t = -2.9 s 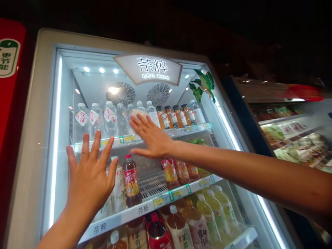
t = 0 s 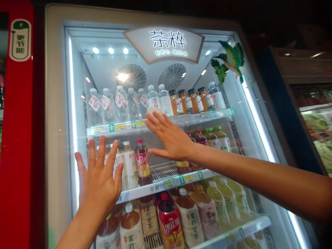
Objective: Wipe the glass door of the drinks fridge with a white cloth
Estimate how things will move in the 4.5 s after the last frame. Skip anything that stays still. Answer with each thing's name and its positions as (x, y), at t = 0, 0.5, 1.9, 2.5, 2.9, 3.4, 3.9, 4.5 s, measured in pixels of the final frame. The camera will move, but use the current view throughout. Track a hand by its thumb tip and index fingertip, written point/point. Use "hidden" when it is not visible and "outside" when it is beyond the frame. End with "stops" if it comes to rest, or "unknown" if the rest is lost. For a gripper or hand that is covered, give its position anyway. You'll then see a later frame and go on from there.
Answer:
white cloth: (154, 114) (188, 155) (235, 162) (187, 175) (148, 201) (210, 166) (251, 199) (259, 178)
left hand: (120, 164)/(117, 141) (174, 183)/(177, 160) (220, 178)/(221, 158) (155, 204)/(157, 183) (134, 218)/(132, 196) (166, 211)/(166, 189) (237, 211)/(240, 189) (236, 230)/(244, 209)
right hand: (146, 164)/(142, 128) (193, 201)/(186, 158) (245, 201)/(238, 163) (187, 229)/(183, 184) outside/(141, 207) (193, 215)/(196, 181) (251, 233)/(240, 200) (251, 219)/(260, 191)

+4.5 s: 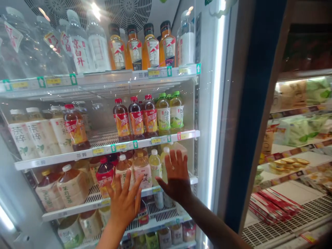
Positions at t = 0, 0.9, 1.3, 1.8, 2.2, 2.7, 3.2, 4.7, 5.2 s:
white cloth: (178, 150) (123, 178) (95, 190) (91, 209) (91, 210) (116, 190) (160, 160) (153, 189) (100, 167)
left hand: (140, 188)/(141, 177) (72, 201)/(63, 190) (60, 207)/(55, 196) (62, 208)/(60, 195) (62, 208)/(60, 195) (59, 210)/(44, 203) (106, 196)/(99, 184) (108, 198)/(102, 185) (63, 191)/(43, 180)
right hand: (156, 182)/(167, 162) (99, 207)/(106, 187) (71, 211)/(76, 192) (73, 219)/(76, 202) (73, 221)/(78, 204) (96, 207)/(101, 195) (136, 180)/(145, 167) (132, 201)/(140, 185) (80, 191)/(84, 173)

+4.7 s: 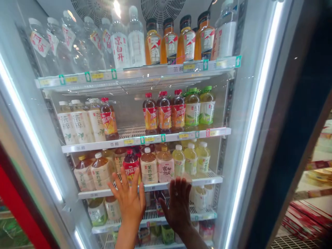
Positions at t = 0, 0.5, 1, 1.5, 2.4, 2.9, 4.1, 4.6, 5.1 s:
white cloth: (184, 179) (137, 153) (127, 134) (115, 102) (214, 91) (224, 108) (106, 115) (76, 118) (130, 129)
left hand: (139, 183)/(137, 170) (102, 172)/(91, 160) (75, 157)/(54, 143) (87, 138)/(71, 120) (171, 125)/(174, 102) (176, 124)/(181, 101) (79, 134)/(70, 113) (64, 142)/(48, 124) (93, 171)/(82, 162)
right hand: (161, 188)/(172, 174) (117, 173)/(125, 157) (105, 161)/(108, 142) (98, 143)/(100, 116) (185, 131)/(200, 100) (194, 135)/(210, 104) (94, 144)/(90, 113) (75, 154)/(62, 125) (114, 171)/(111, 148)

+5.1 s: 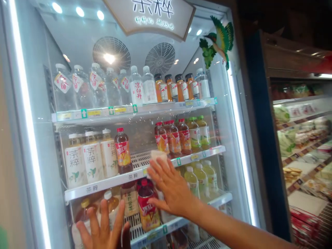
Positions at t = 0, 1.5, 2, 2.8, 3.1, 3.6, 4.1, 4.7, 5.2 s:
white cloth: (158, 157) (229, 183) (197, 191) (150, 217) (164, 216) (193, 193) (226, 202) (230, 202) (184, 215)
left hand: (120, 219)/(121, 206) (196, 223)/(199, 206) (169, 236)/(170, 216) outside outside/(121, 247) (168, 243)/(169, 225) (201, 232)/(207, 213) (194, 238)/(198, 217) outside/(153, 237)
right hand: (148, 213)/(146, 182) (216, 215)/(227, 194) (183, 232)/(193, 206) outside/(138, 239) outside/(151, 231) (181, 231)/(186, 207) (215, 226)/(222, 206) (215, 225)/(225, 205) outside/(178, 229)

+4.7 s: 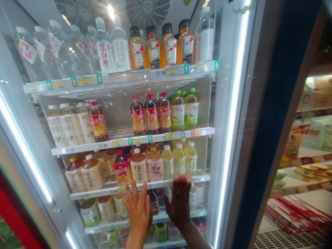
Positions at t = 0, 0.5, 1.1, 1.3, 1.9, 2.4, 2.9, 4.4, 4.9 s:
white cloth: (184, 179) (139, 180) (114, 201) (124, 202) (160, 183) (190, 191) (193, 187) (103, 154) (159, 162)
left hand: (144, 196)/(145, 184) (110, 200)/(105, 188) (86, 211)/(79, 200) (90, 212)/(84, 201) (119, 204)/(115, 194) (145, 198)/(146, 189) (144, 196)/(144, 186) (79, 181)/(67, 170) (113, 172)/(107, 162)
right hand: (165, 192)/(175, 180) (122, 200)/(126, 187) (99, 220)/(98, 207) (109, 217)/(112, 204) (144, 198)/(150, 187) (175, 201)/(182, 189) (175, 191)/(186, 180) (88, 177)/(89, 161) (145, 176)/(149, 162)

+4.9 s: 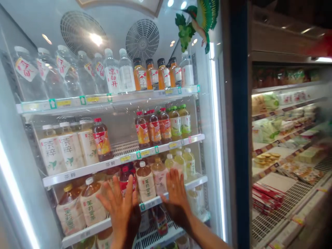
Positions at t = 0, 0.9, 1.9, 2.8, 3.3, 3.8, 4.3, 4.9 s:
white cloth: (176, 171) (207, 163) (126, 150) (143, 163) (184, 153) (202, 154) (182, 182) (137, 175)
left hand: (132, 191)/(131, 179) (168, 178)/(170, 164) (82, 206)/(71, 194) (110, 204)/(104, 191) (157, 189)/(159, 176) (169, 185)/(172, 171) (143, 193)/(143, 179) (108, 215)/(108, 198)
right hand: (164, 188)/(168, 172) (188, 174)/(199, 156) (103, 185)/(112, 162) (128, 200)/(132, 176) (173, 181)/(178, 161) (186, 176)/(195, 159) (165, 194)/(174, 175) (115, 204)/(125, 183)

